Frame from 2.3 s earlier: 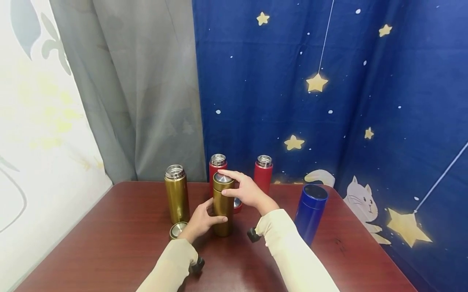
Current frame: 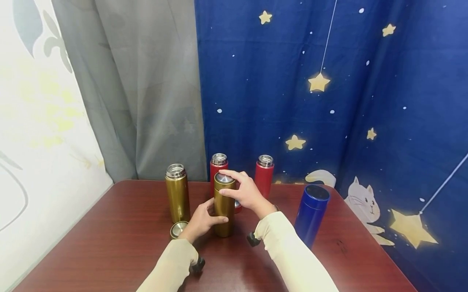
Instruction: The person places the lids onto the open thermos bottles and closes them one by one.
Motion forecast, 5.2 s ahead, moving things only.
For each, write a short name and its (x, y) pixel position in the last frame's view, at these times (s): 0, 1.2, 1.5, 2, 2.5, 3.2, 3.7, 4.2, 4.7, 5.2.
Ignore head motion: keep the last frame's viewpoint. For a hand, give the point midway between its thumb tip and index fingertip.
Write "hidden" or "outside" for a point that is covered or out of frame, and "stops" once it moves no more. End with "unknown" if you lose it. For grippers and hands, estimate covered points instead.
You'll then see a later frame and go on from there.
gold thermos bottle: (224, 211) (222, 211) (222, 211) (222, 211) (223, 210) (222, 209) (218, 206) (216, 204) (213, 202) (212, 200)
gold thermos lid: (224, 180) (224, 180) (223, 180) (223, 180) (224, 179) (223, 179) (219, 178) (216, 175) (212, 174) (212, 173)
left hand: (222, 209) (223, 208) (223, 207) (221, 207) (221, 207) (220, 206) (216, 203) (212, 202) (209, 200) (208, 198)
right hand: (216, 181) (214, 178) (214, 179) (216, 179) (222, 184) (226, 189) (230, 194) (232, 197) (233, 201) (230, 204)

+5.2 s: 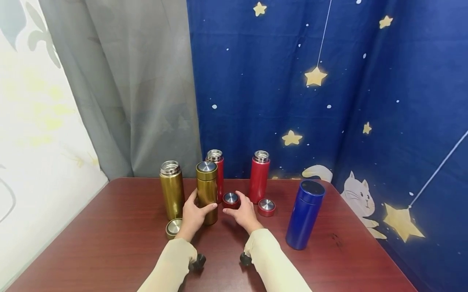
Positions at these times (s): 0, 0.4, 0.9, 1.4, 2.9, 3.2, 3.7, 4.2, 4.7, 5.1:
gold thermos bottle: (208, 197) (204, 195) (202, 191) (200, 191) (193, 189) stops
gold thermos lid: (207, 170) (203, 167) (200, 165) (198, 165) (191, 164) stops
red thermos lid: (231, 200) (231, 200) (231, 200) (229, 201) (234, 211) (236, 211) stops
left hand: (203, 195) (201, 193) (199, 190) (197, 189) (190, 188) (189, 188) (186, 191) (186, 195) (195, 197) (205, 195)
right hand: (225, 201) (225, 203) (226, 203) (222, 207) (228, 210) (231, 209) (231, 209) (233, 209) stops

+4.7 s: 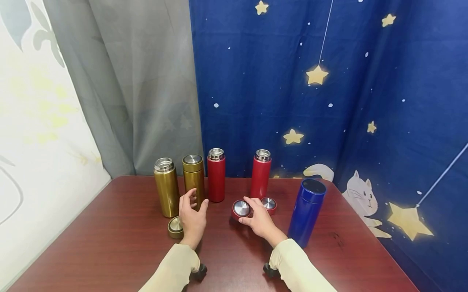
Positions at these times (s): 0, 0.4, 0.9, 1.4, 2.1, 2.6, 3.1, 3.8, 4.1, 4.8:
red thermos lid: (241, 210) (240, 209) (241, 206) (240, 204) (237, 203) (237, 202) (239, 200) stops
left hand: (196, 195) (207, 194) (212, 189) (214, 184) (213, 181) (210, 182) (211, 183) (212, 183) (213, 184) (213, 187)
right hand: (237, 209) (237, 209) (237, 207) (237, 204) (235, 204) (235, 202) (236, 201) stops

